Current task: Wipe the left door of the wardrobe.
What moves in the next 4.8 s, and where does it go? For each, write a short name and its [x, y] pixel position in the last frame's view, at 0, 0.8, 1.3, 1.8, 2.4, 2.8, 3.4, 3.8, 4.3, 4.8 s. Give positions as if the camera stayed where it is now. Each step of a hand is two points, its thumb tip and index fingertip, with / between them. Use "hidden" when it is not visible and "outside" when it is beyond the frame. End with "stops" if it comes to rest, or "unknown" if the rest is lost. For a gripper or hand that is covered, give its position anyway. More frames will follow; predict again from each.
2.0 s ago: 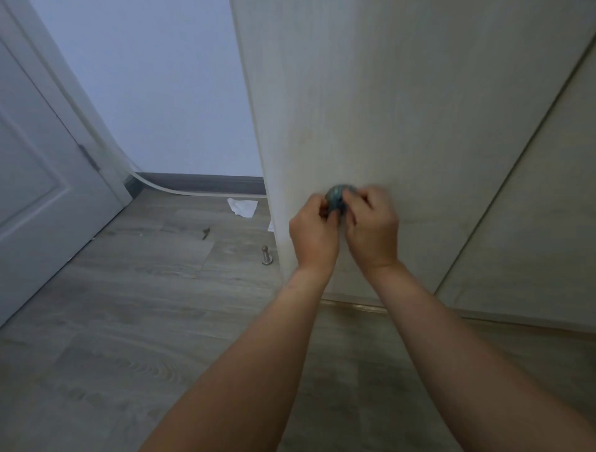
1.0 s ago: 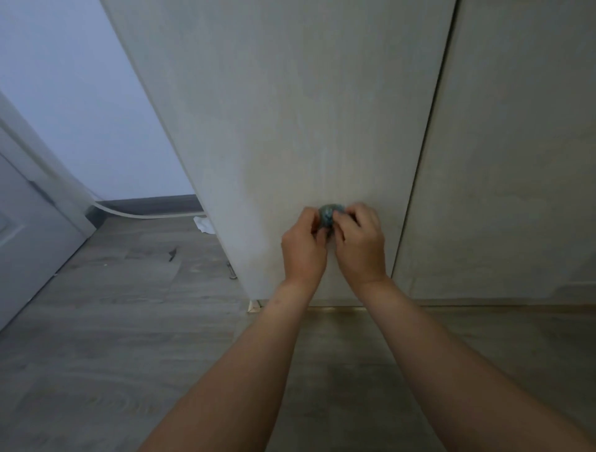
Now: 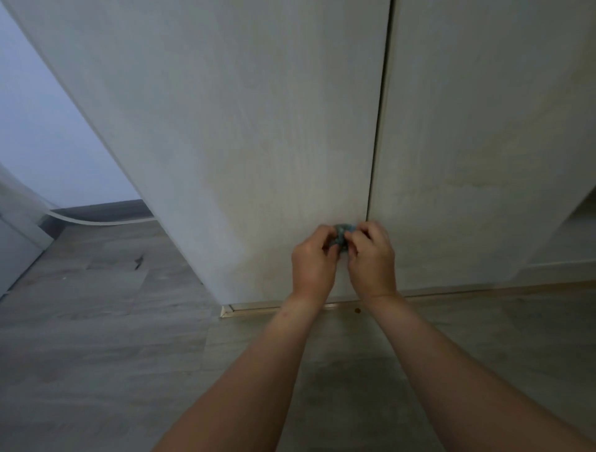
blue cleaning cloth: [342, 236] [267, 249] [208, 284] [220, 295] [232, 294] [237, 251] [257, 272] [271, 292] [283, 240] [299, 264]
left hand: [336, 246]/[339, 235] [265, 258]/[265, 256] [205, 295]/[206, 297] [221, 308]/[221, 303] [232, 303]/[229, 298] [229, 256]/[226, 249] [244, 280]/[245, 279] [266, 299]/[262, 291] [271, 246]/[270, 237] [292, 269]/[290, 260]
right hand: [353, 238]/[350, 237] [279, 253]/[277, 245] [217, 294]/[217, 295] [232, 302]/[231, 305] [240, 300]/[241, 304] [246, 257]/[248, 257] [262, 277]/[266, 268] [277, 297]/[277, 295] [291, 247]/[293, 249] [306, 272]/[305, 272]

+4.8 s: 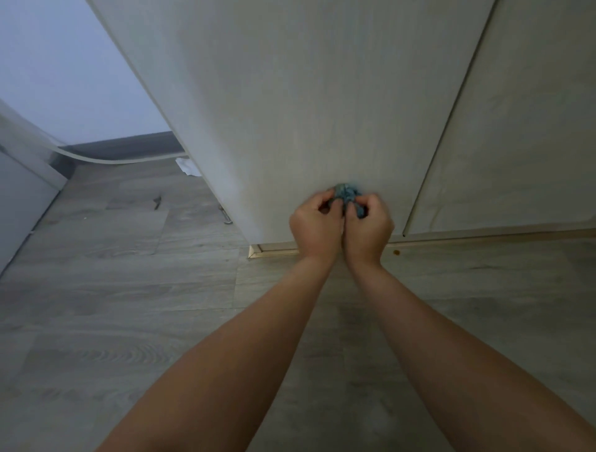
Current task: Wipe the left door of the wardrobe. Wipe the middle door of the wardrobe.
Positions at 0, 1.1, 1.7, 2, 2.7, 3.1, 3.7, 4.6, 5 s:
blue cleaning cloth: [346, 197] [410, 186] [374, 231] [308, 237] [338, 240] [372, 238] outside hidden hidden
left hand: [337, 202]/[335, 193] [399, 194]/[395, 185] [367, 244]/[363, 231] [303, 249]/[300, 238] [337, 253]/[332, 242] [361, 242]/[360, 239] outside unknown
right hand: [354, 206]/[353, 206] [417, 197]/[418, 197] [384, 237]/[381, 235] [313, 243]/[311, 239] [341, 247]/[345, 241] [381, 248]/[383, 240] outside unknown

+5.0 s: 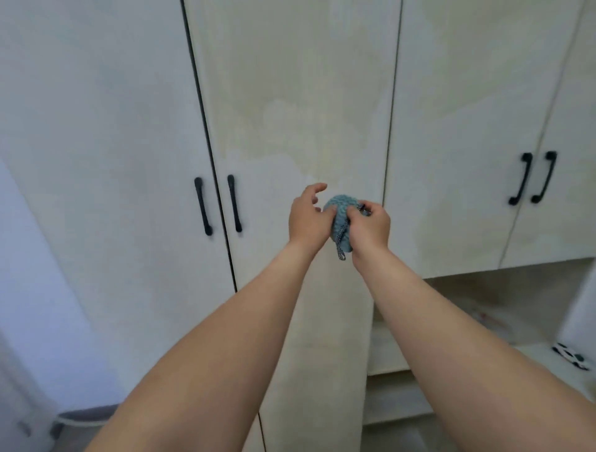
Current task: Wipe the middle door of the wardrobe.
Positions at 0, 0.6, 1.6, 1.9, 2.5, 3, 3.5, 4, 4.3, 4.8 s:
blue cleaning cloth: [342, 221] outside outside outside outside outside outside outside outside outside
left hand: [333, 208]/[326, 189] outside outside outside outside outside outside outside outside outside
right hand: [351, 208]/[354, 203] outside outside outside outside outside outside outside outside outside

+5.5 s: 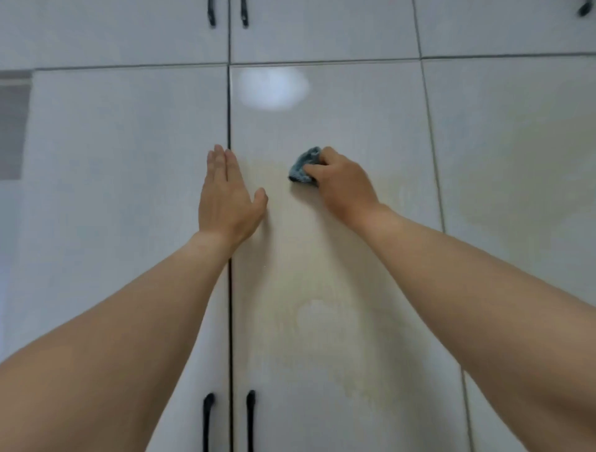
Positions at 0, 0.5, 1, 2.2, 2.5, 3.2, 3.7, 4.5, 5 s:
blue cleaning cloth: [305, 166] [219, 146] [263, 161] [415, 179] [266, 218] [247, 199] [277, 234] [358, 246] [289, 251]
left hand: [258, 187]/[222, 150] [240, 208]/[209, 168] [234, 210]/[204, 170] [293, 204]/[241, 172] [248, 236]/[206, 199] [233, 253]/[201, 206] [281, 250]/[243, 207] [317, 254]/[259, 216] [231, 284]/[201, 240]
right hand: [313, 177]/[309, 170] [227, 157]/[228, 157] [264, 170]/[267, 164] [422, 207]/[427, 176] [281, 233]/[267, 221] [252, 212]/[250, 208] [292, 247]/[290, 235] [368, 261]/[362, 242] [310, 273]/[297, 251]

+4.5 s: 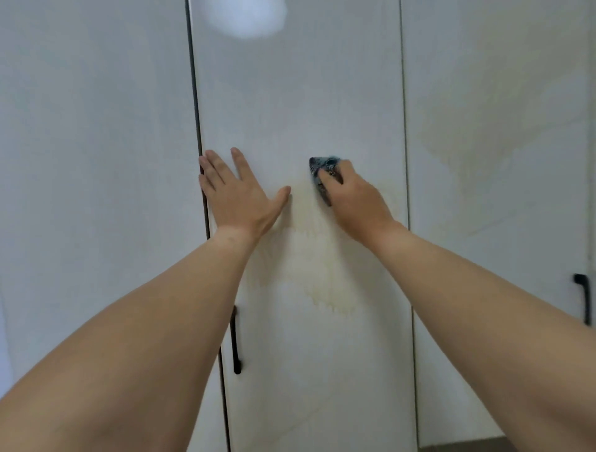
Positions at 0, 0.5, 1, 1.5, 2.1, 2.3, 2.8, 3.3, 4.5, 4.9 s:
blue cleaning cloth: [325, 176] [260, 183] [199, 152] [203, 156] [259, 172] [231, 213] [349, 187] [381, 187] [214, 239] [224, 264]
left hand: [286, 184]/[228, 149] [206, 214]/[173, 174] [188, 225]/[171, 182] [186, 223]/[170, 177] [184, 232]/[171, 182] [215, 227]/[193, 182] [265, 230]/[226, 185] [320, 230]/[251, 183] [186, 250]/[183, 211] [192, 257]/[182, 218]
right hand: [333, 190]/[328, 173] [280, 203]/[268, 183] [209, 171]/[200, 153] [221, 172]/[204, 156] [268, 187]/[264, 168] [246, 230]/[234, 214] [353, 209]/[354, 180] [379, 209]/[388, 180] [230, 259]/[211, 237] [244, 284]/[221, 267]

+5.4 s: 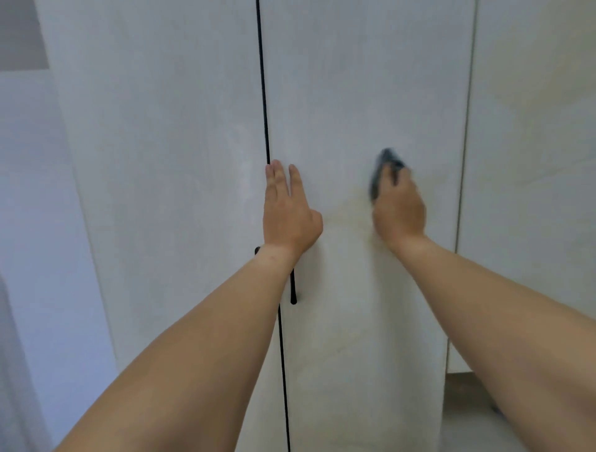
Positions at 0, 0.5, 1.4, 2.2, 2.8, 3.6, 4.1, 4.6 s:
blue cleaning cloth: [386, 171] [441, 174] [279, 232] [343, 212] [338, 231] [376, 249] [288, 198] [312, 264]
left hand: [306, 211]/[286, 169] [388, 210]/[334, 163] [286, 245]/[233, 205] [317, 256]/[266, 207] [343, 243]/[281, 202] [362, 256]/[329, 199] [288, 273]/[252, 222] [314, 270]/[273, 228]
right hand: [387, 191]/[393, 163] [432, 198]/[444, 164] [303, 239]/[282, 230] [358, 226]/[346, 202] [356, 242]/[339, 222] [392, 261]/[378, 240] [300, 218]/[288, 194] [326, 276]/[315, 262]

